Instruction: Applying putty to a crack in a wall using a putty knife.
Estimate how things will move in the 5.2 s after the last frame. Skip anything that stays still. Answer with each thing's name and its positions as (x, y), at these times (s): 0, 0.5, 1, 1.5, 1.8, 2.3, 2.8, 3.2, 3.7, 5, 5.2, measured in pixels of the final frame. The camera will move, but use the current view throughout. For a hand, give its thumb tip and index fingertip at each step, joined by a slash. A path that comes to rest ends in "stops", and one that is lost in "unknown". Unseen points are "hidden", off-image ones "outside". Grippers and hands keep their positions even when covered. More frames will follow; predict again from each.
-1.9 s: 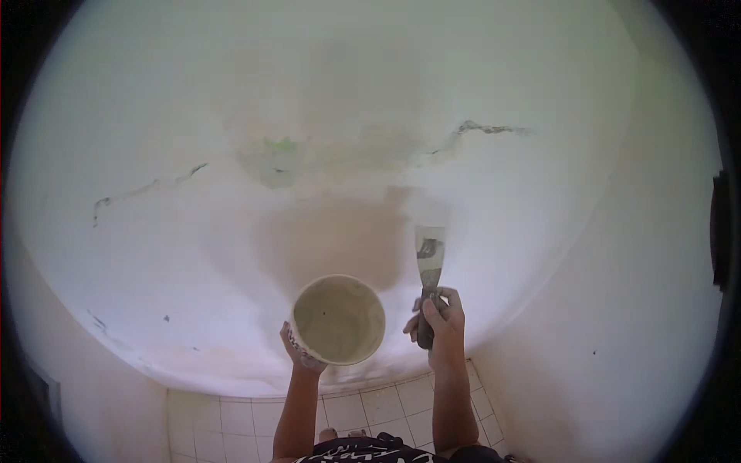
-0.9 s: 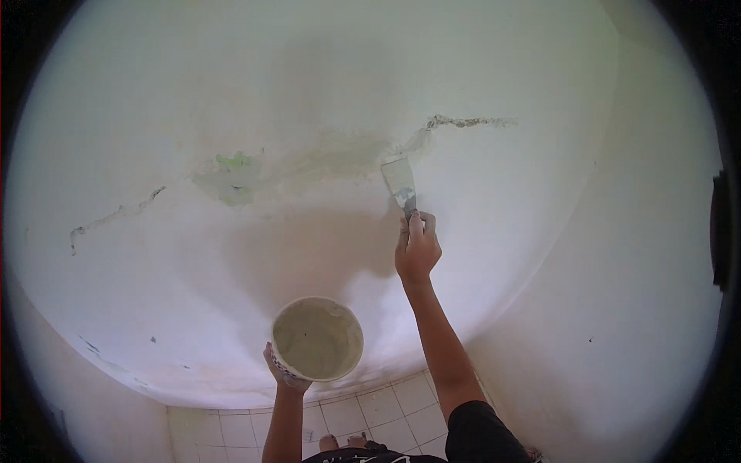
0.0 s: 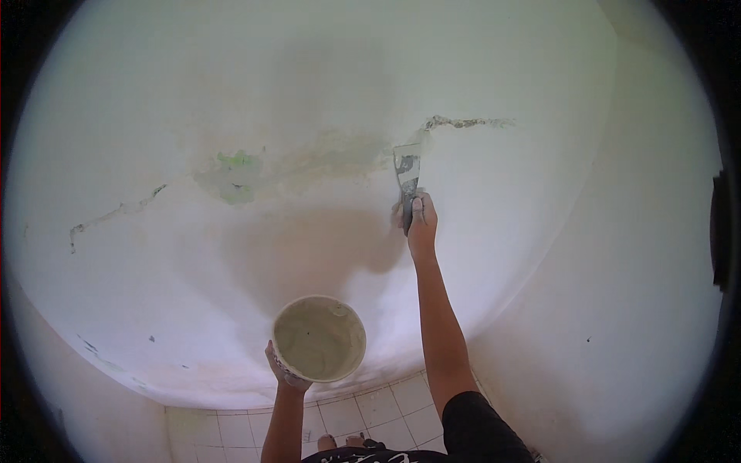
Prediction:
printed paper tub of putty: (319, 339) (320, 339) (320, 342) (316, 342) (308, 340) (306, 340) (309, 344) (307, 345) (302, 349) (307, 346) (309, 345)
putty knife with dark handle: (408, 188) (416, 202) (408, 209) (405, 204) (420, 178) (433, 195) (446, 175) (431, 155) (446, 187) (444, 164) (440, 163)
right hand: (418, 195)/(405, 199) (424, 214)/(413, 217) (416, 222)/(414, 224) (413, 218)/(415, 225) (426, 197)/(430, 204) (447, 210)/(450, 212) (460, 188)/(463, 181) (448, 167)/(450, 165) (458, 197)/(460, 198) (462, 178)/(469, 183) (452, 170)/(460, 172)

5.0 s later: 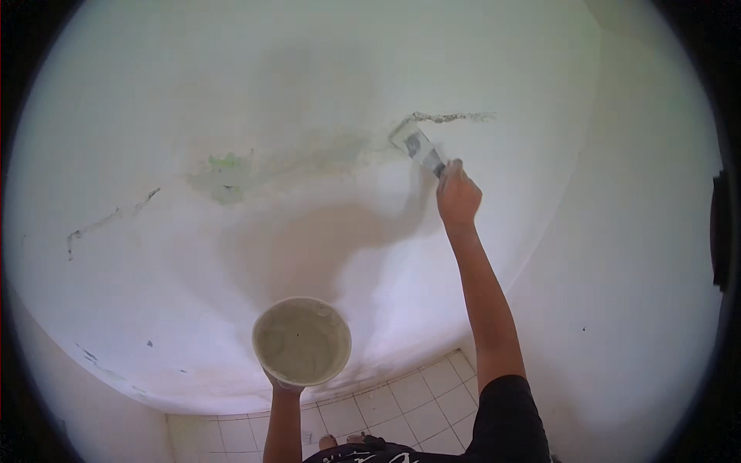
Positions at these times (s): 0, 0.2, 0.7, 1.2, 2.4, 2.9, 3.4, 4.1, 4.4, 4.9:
printed paper tub of putty: (302, 341) (305, 341) (306, 340) (307, 339) (347, 353) (369, 353) (362, 349) (372, 292) (383, 265) (378, 262)
putty knife with dark handle: (430, 159) (426, 158) (441, 159) (425, 156) (359, 361) (371, 351) (372, 349) (446, 225) (442, 173) (425, 158)
right hand: (448, 172)/(455, 176) (438, 164)/(446, 166) (447, 174)/(447, 177) (435, 171)/(435, 176) (371, 370)/(381, 374) (367, 357)/(374, 370) (382, 356)/(383, 370) (462, 238)/(444, 238) (444, 194)/(448, 174) (429, 186)/(428, 160)

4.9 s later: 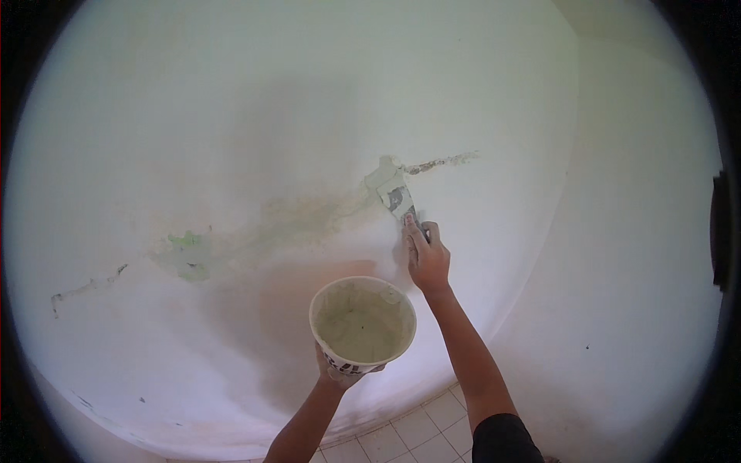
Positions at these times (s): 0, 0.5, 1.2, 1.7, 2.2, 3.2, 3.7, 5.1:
printed paper tub of putty: (362, 324) (356, 326) (361, 333) (366, 341) (359, 345) (356, 347) (346, 349) (345, 362)
putty knife with dark handle: (404, 211) (399, 219) (411, 229) (403, 219) (394, 195) (398, 223) (417, 210) (383, 221)
left hand: (319, 328)/(358, 316) (312, 332)/(350, 316) (317, 337)/(355, 324) (322, 353)/(355, 330) (314, 349)/(351, 335) (313, 356)/(346, 339) (304, 357)/(339, 340) (308, 375)/(342, 350)
right hand: (411, 241)/(407, 214) (405, 244)/(400, 218) (418, 256)/(414, 229) (406, 247)/(403, 217) (396, 226)/(397, 199) (408, 252)/(400, 221) (423, 242)/(418, 214) (391, 255)/(384, 226)

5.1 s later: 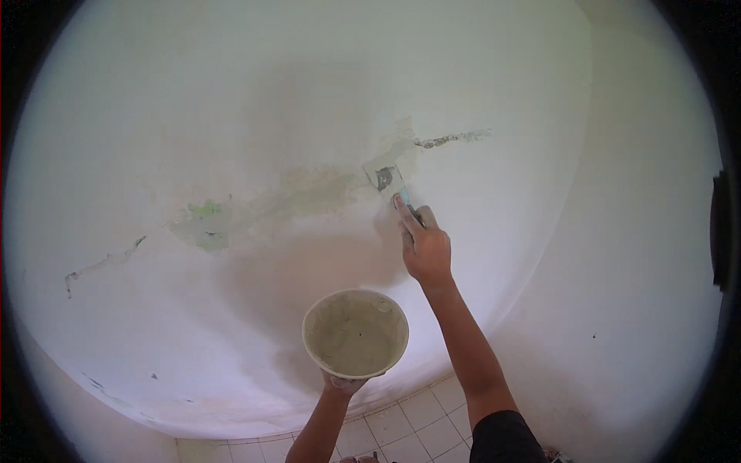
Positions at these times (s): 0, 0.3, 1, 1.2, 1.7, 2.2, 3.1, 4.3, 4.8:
printed paper tub of putty: (355, 335) (351, 334) (350, 339) (341, 339) (343, 342) (342, 343) (335, 346) (334, 351) (329, 353)
putty knife with dark handle: (397, 194) (402, 222) (394, 205) (402, 230) (404, 189) (405, 232) (416, 206) (378, 213) (391, 225)
left hand: (319, 346)/(353, 323) (310, 343)/(347, 324) (325, 362)/(350, 330) (320, 358)/(337, 329) (307, 350)/(344, 331) (309, 354)/(341, 334) (308, 356)/(337, 341) (312, 365)/(334, 346) (302, 367)/(328, 348)
right hand: (404, 228)/(398, 199) (405, 251)/(403, 224) (395, 237)/(397, 208) (404, 255)/(406, 230) (408, 228)/(404, 191) (410, 260)/(408, 234) (420, 239)/(420, 212) (380, 248)/(377, 218) (395, 260)/(392, 232)

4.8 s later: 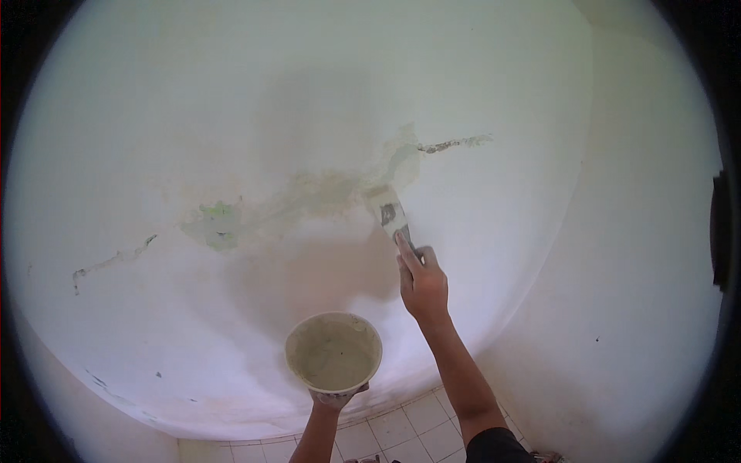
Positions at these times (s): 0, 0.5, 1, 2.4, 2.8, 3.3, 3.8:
printed paper tub of putty: (333, 353) (337, 353) (335, 357) (363, 374) (361, 390) (360, 390) (365, 363)
putty knife with dark handle: (396, 227) (389, 247) (448, 190) (364, 380) (345, 390) (363, 389) (398, 351)
left hand: (307, 366)/(333, 348) (319, 373)/(334, 346) (334, 383)/(334, 349) (309, 364)/(331, 353) (309, 366)/(333, 358) (308, 364)/(334, 356) (319, 362)/(348, 350)
right hand: (399, 261)/(397, 233) (389, 273)/(389, 248) (439, 218)/(444, 194) (382, 382)/(383, 372) (355, 386)/(360, 379) (375, 385)/(375, 382) (415, 359)/(409, 354)

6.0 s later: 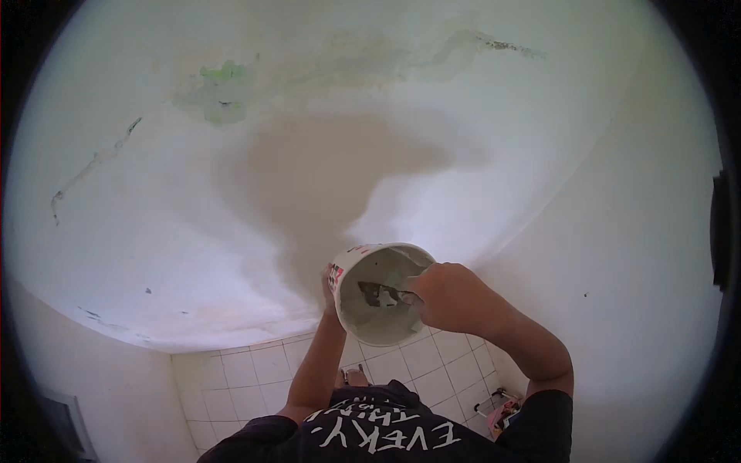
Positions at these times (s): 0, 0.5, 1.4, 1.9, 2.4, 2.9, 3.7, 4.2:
printed paper tub of putty: (381, 294) (383, 298) (420, 218) (446, 191) (453, 183) (441, 197) (421, 207) (415, 217)
putty knife with dark handle: (394, 296) (390, 298) (481, 197) (511, 148) (522, 114) (485, 87) (483, 96) (492, 84)
left hand: (327, 264)/(354, 253) (331, 264)/(358, 256) (367, 216)/(408, 205) (392, 187)/(434, 182) (399, 182)/(442, 176) (392, 195)/(430, 189) (374, 206)/(410, 195) (370, 213)/(404, 202)
right hand: (416, 298)/(414, 293) (411, 296)/(402, 289) (505, 210)/(482, 207) (531, 161)/(518, 154) (532, 135)/(522, 118) (484, 115)/(492, 92) (477, 116)/(487, 95) (493, 106)/(498, 86)

